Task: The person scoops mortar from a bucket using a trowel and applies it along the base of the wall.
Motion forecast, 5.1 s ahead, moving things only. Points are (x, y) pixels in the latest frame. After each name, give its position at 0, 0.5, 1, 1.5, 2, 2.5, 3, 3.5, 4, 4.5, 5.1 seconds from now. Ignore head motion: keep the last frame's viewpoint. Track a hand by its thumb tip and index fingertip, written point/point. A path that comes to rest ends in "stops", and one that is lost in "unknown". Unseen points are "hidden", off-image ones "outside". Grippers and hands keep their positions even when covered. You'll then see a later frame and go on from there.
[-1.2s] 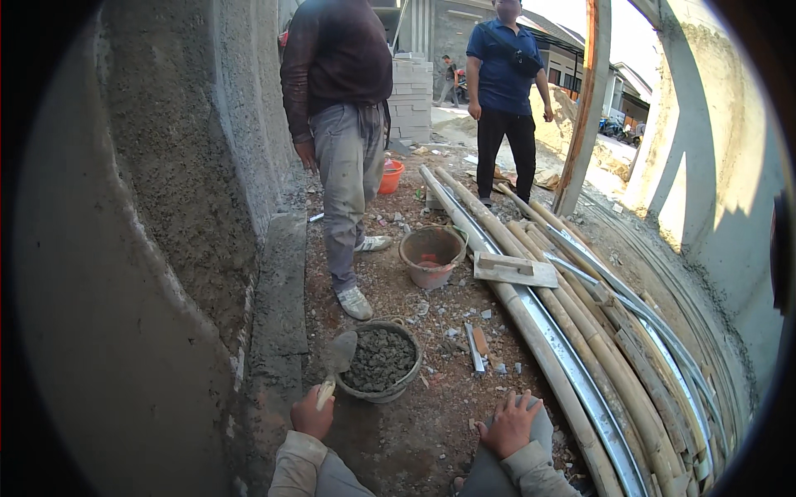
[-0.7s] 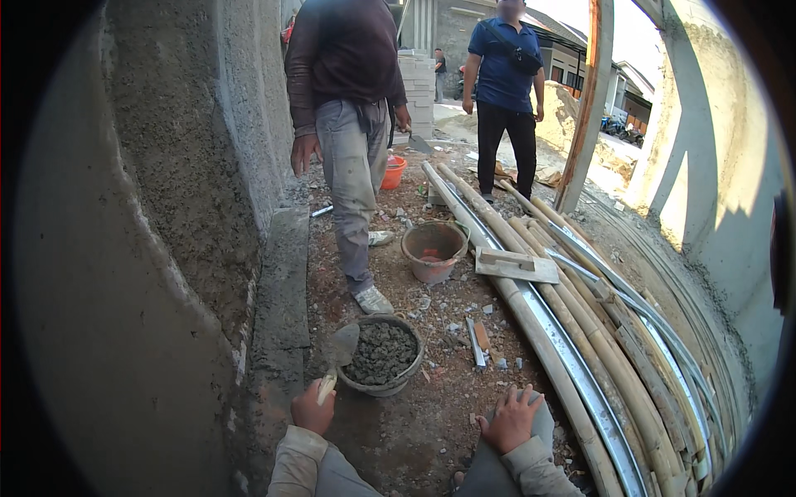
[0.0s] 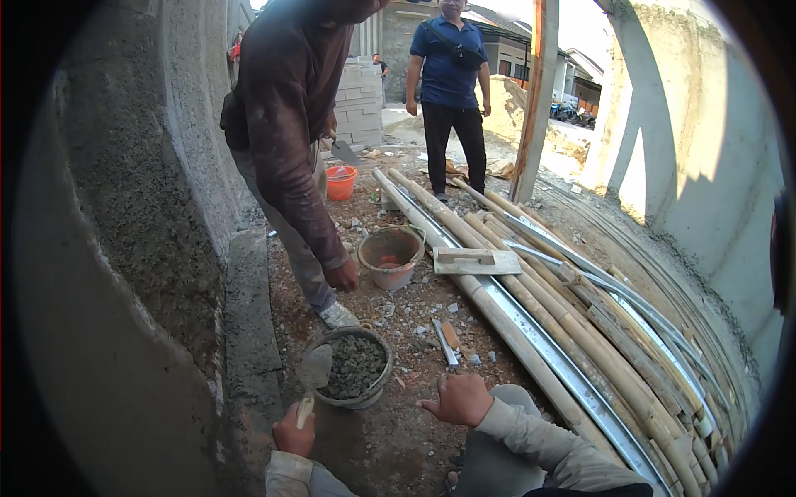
steel trowel with pale wooden handle: (312, 381) (302, 377) (283, 373) (264, 368) (266, 375) (266, 374) (326, 420) (262, 330) (253, 359) (238, 390) (260, 431)
left hand: (314, 415)/(303, 403) (305, 413)/(294, 401) (292, 409)/(279, 400) (278, 403)/(264, 397) (278, 410)/(266, 404) (278, 407)/(266, 401) (328, 444)/(329, 454) (267, 374)/(256, 376) (266, 398)/(264, 407) (271, 420)/(263, 420) (287, 449)/(285, 455)
right hand: (422, 408)/(449, 394) (401, 409)/(417, 409) (408, 404)/(411, 397) (404, 403)/(414, 379) (404, 408)/(417, 397) (411, 416)/(411, 398) (419, 427)/(437, 438) (443, 282)/(450, 241) (465, 328)/(468, 307) (460, 324)/(467, 311) (447, 402)/(463, 381)

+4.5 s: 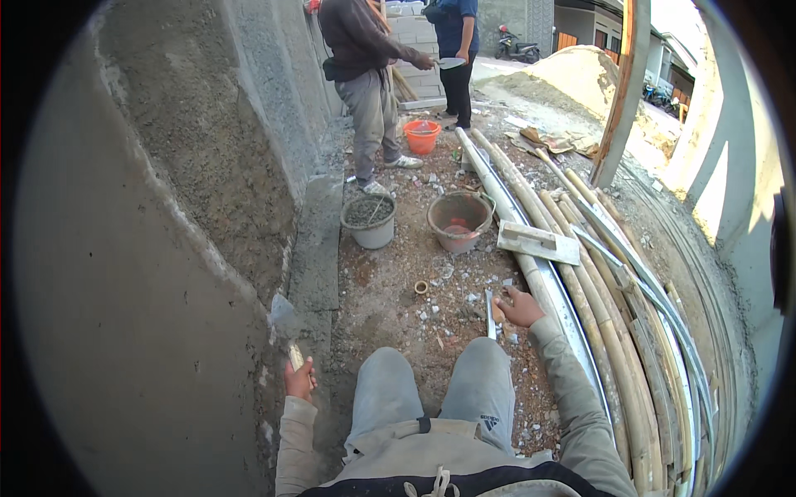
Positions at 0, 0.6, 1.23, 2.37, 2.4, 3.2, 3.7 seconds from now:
steel trowel with pale wooden handle: (287, 331) (300, 366) (345, 356) (347, 362) (350, 362) (339, 362) outside
empty cement-stained reddish bucket: (459, 221) (459, 221) (459, 221) (456, 216) (460, 216) (432, 293) (425, 307)
left hand: (310, 360)/(304, 358) (319, 385)/(317, 390) (365, 383)/(361, 384) (364, 392)/(362, 396) (368, 389)/(366, 393) (360, 375)/(360, 381) outside
right hand: (496, 304)/(507, 291) (470, 371)/(491, 355) (450, 375)/(477, 359) (461, 232)/(466, 242) (469, 230)/(471, 238) (472, 306)/(473, 302) (451, 323)/(454, 329)

